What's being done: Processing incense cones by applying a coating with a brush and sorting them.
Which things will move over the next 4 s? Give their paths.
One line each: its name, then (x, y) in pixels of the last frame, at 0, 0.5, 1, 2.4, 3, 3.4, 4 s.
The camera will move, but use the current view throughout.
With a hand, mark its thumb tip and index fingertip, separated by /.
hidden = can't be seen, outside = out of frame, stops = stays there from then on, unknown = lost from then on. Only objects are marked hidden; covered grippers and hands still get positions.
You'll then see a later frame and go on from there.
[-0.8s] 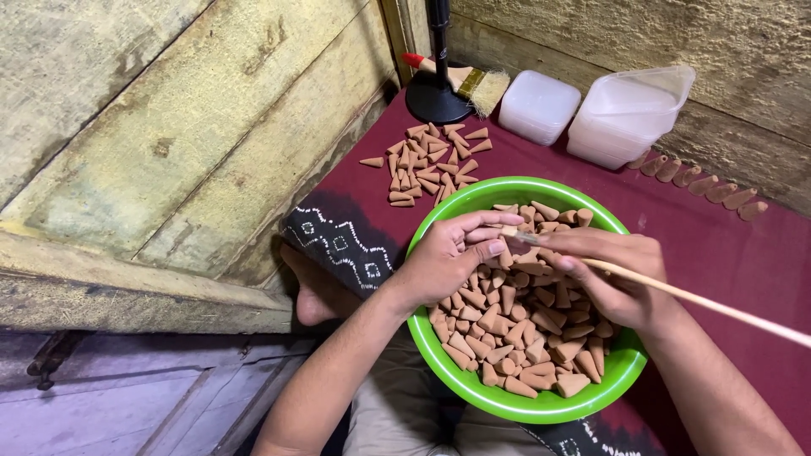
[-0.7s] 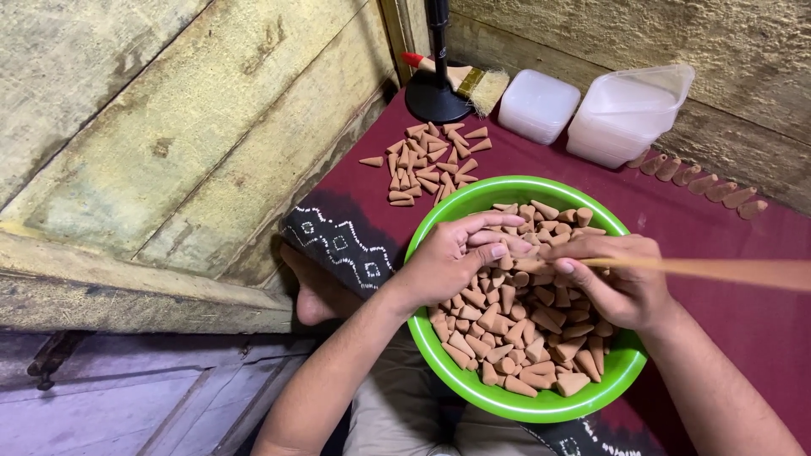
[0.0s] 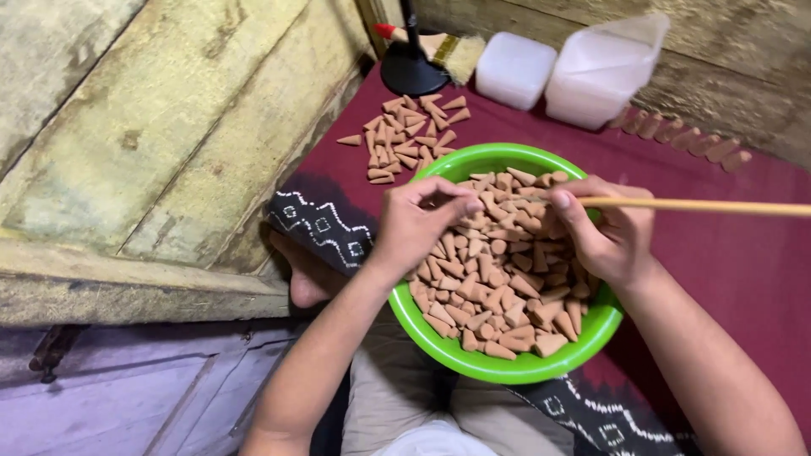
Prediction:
thin long-handled wooden paintbrush: (672, 204) (762, 185) (631, 245) (647, 281) (646, 268) stops
tan incense cone: (470, 194) (461, 171) (406, 153) hidden hidden hidden hidden
left hand: (479, 203)/(473, 190) (448, 178)/(445, 168) (396, 160)/(394, 154) (480, 262)/(485, 238) (512, 308)/(492, 282) (502, 308)/(497, 292) (503, 308)/(512, 297)
right hand: (555, 188)/(546, 198) (640, 142)/(621, 139) (578, 186)/(577, 171) (564, 179)/(569, 175) (572, 174)/(566, 175) (576, 170)/(583, 192) (584, 170)/(600, 198)

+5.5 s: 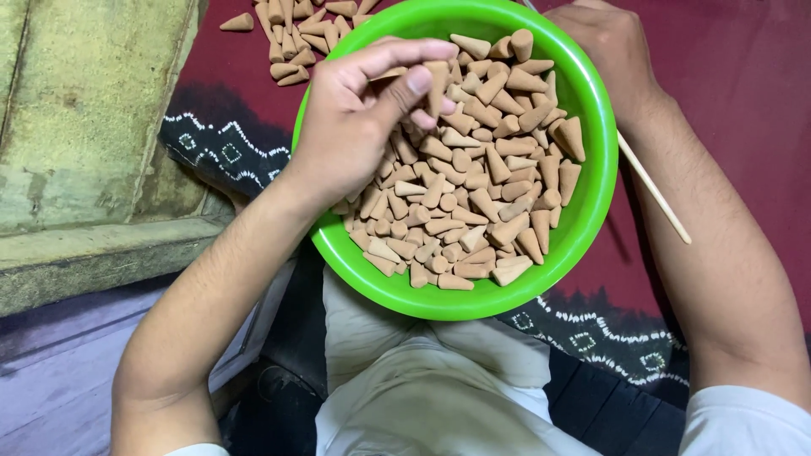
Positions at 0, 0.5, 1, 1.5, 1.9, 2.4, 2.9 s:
thin long-handled wooden paintbrush: (622, 142) (649, 96) outside (568, 125) (579, 133) (595, 131) (580, 167)
tan incense cone: (436, 85) (373, 18) (378, 23) (404, 63) (408, 76) (394, 60) (388, 62)
left hand: (431, 74)/(452, 53) (387, 47)/outside (375, 41)/outside (392, 75)/(410, 42) (394, 77)/(418, 58) (396, 78)/(402, 41) (391, 73)/(402, 47)
right hand: (533, 34)/(531, 37) (552, 7)/outside outside (470, 97)/(467, 76) (473, 109)/(476, 117) (476, 113)/(478, 116) (475, 116)/(465, 96)

